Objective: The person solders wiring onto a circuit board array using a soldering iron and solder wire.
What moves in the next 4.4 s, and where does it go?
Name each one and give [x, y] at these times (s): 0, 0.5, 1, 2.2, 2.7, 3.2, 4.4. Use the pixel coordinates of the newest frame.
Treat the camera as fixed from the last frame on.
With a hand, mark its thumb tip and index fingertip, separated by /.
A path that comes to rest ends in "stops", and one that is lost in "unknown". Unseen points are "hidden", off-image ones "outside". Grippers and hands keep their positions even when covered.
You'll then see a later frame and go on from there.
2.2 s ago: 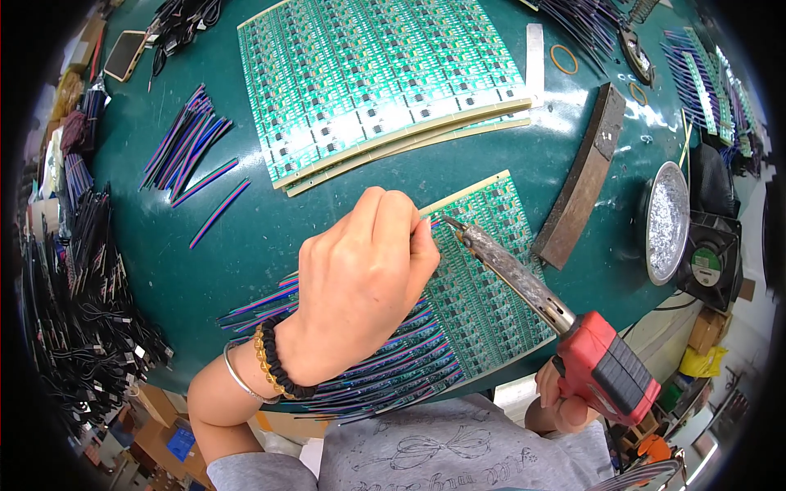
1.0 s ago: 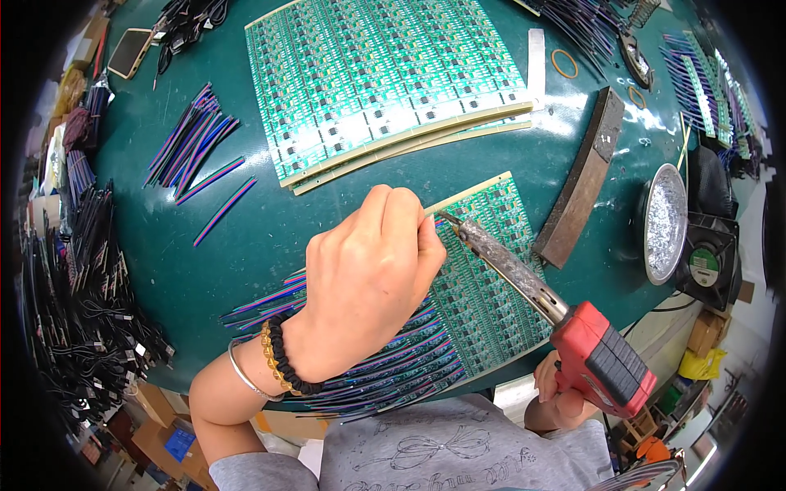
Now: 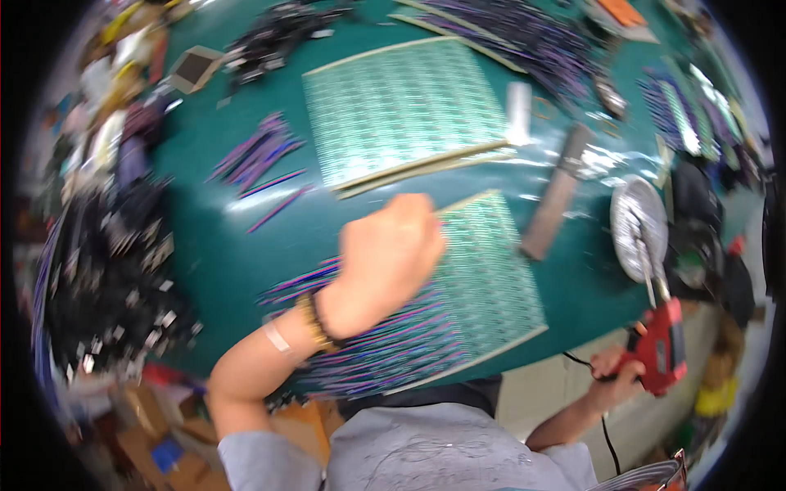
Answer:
red soldering gun: [661, 309] [644, 322] [596, 344] [562, 351] [565, 355] [574, 350] [563, 348]
short multicolored ribbon wire: [279, 207] [353, 224] [438, 244] [453, 239] [453, 240] hidden [453, 242]
left hand: [434, 223]/[420, 225] [290, 199]/[289, 201] [441, 240]/[429, 242] stops
right hand: [641, 362]/[644, 327] [622, 395]/[617, 330] [583, 420]/[564, 343] [561, 429]/[545, 404] [554, 429]/[543, 410] [573, 415]/[551, 399] [543, 420]/[546, 407]

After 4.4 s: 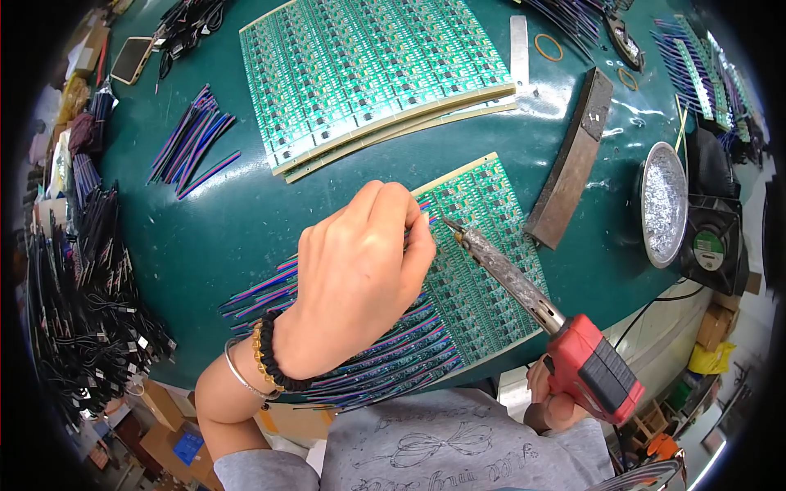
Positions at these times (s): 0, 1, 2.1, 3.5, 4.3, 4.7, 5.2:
red soldering gun: [564, 333] [593, 322] [594, 346] [567, 339] [577, 338] [586, 322] [587, 307]
short multicolored ribbon wire: [209, 176] [209, 176] [420, 242] [435, 234] [436, 231] [421, 239] [421, 239]
left hand: [417, 220]/[401, 225] [364, 219]/[350, 220] [417, 238]/[406, 241] [417, 236]/[406, 242] [421, 234]/[408, 238] [374, 238]/[369, 238] [230, 138]/[225, 138]
right hand: [539, 411]/[542, 399] [571, 409]/[569, 337] [580, 433]/[560, 348] [531, 414]/[542, 395] [540, 405]/[544, 394] [576, 406]/[555, 326] [588, 383]/[567, 315]

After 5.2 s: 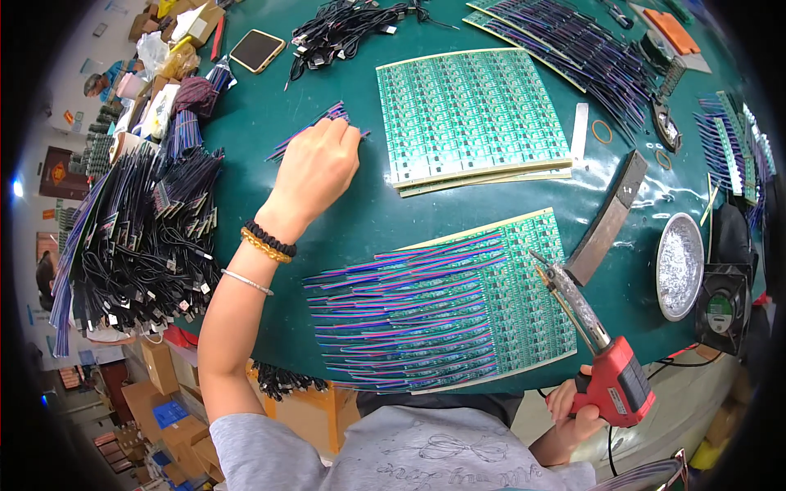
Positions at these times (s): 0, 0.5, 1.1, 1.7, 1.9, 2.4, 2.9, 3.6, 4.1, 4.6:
red soldering gun: [605, 352] [599, 362] [601, 397] [586, 394] [585, 391] [578, 400] [583, 396] [574, 375] [593, 365] [606, 373]
short multicolored ribbon wire: [361, 135] [428, 213] [490, 274] [502, 273] [504, 273] [505, 273] [505, 270] [502, 263] [479, 275] [479, 275]
left hand: [350, 151]/[347, 150] [413, 221]/[414, 218] [489, 277]/[482, 276] [487, 277]/[483, 276] [488, 277]/[483, 276] [489, 276]/[482, 276] [490, 275]/[483, 275] [495, 271]/[483, 273] [479, 256]/[473, 255] [349, 176]/[351, 171]
right hand: [596, 417]/[588, 361] [587, 428]/[575, 364] [575, 467]/[565, 391] [579, 457]/[552, 439] [578, 452]/[555, 438] [562, 462]/[552, 436] [552, 462]/[551, 435] [539, 429]/[544, 424] [576, 435]/[570, 390] [586, 437]/[565, 408]

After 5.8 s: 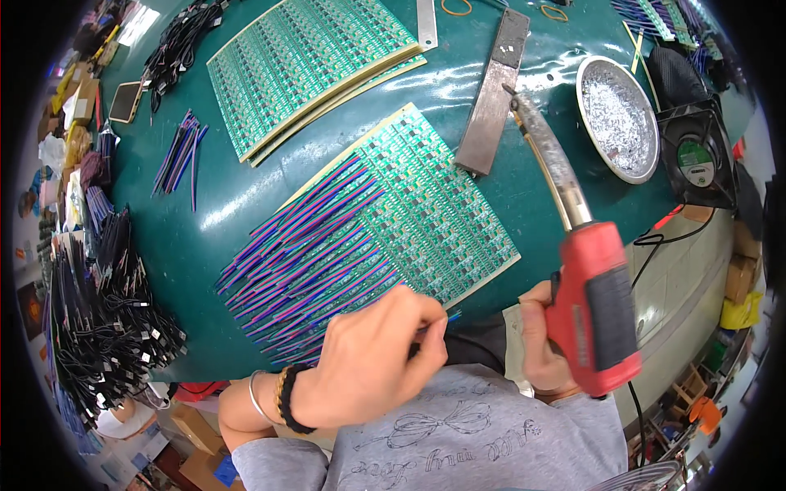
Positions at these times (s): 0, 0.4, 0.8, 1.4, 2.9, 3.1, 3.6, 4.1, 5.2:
red soldering gun: [582, 236] [543, 232] [532, 223] [503, 247] [565, 282] [571, 286] [580, 292] [578, 284] [575, 302]
short multicolored ribbon wire: [445, 320] [462, 329] [470, 330] [472, 321] [488, 327] [489, 326] [500, 321] [489, 331] [392, 208]
left hand: [443, 327]/[439, 319] [467, 331]/[461, 318] [466, 332]/[465, 322] [462, 328]/[459, 322] [475, 331]/[467, 336] [483, 326]/[472, 338] [492, 319]/[479, 338] [481, 334]/[468, 334] [384, 213]/[372, 219]
right hand: [512, 318]/[521, 297] [476, 333]/[469, 316] [480, 332]/[478, 319] [474, 343]/[501, 283] [493, 336]/[504, 308] [491, 322]/[493, 310] [497, 327]/[502, 308] [500, 317]/[525, 294] [577, 394]/[548, 349]

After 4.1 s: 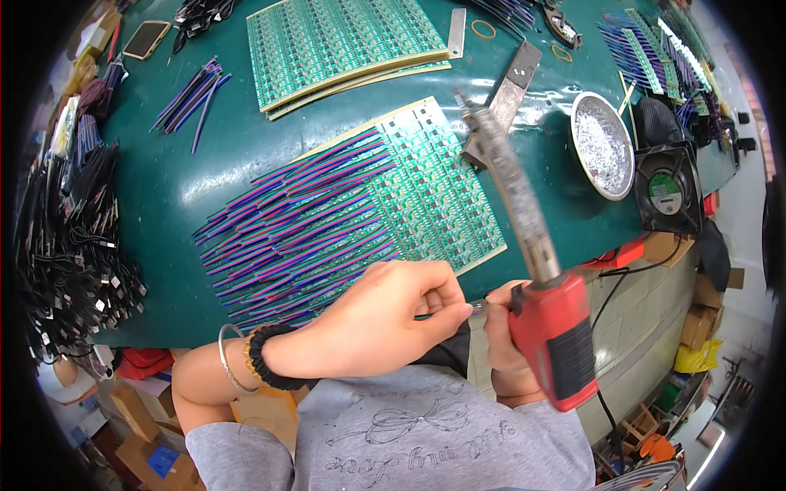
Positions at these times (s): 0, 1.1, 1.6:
red soldering gun: [548, 285] [545, 301] [531, 307]
short multicolored ribbon wire: [474, 307] [395, 190] [395, 191]
left hand: [464, 311]/[450, 314] [384, 192]/[374, 194] [380, 194]/[372, 195]
right hand: [472, 312]/[498, 291] [551, 380]/[518, 343] [537, 374]/[515, 365]

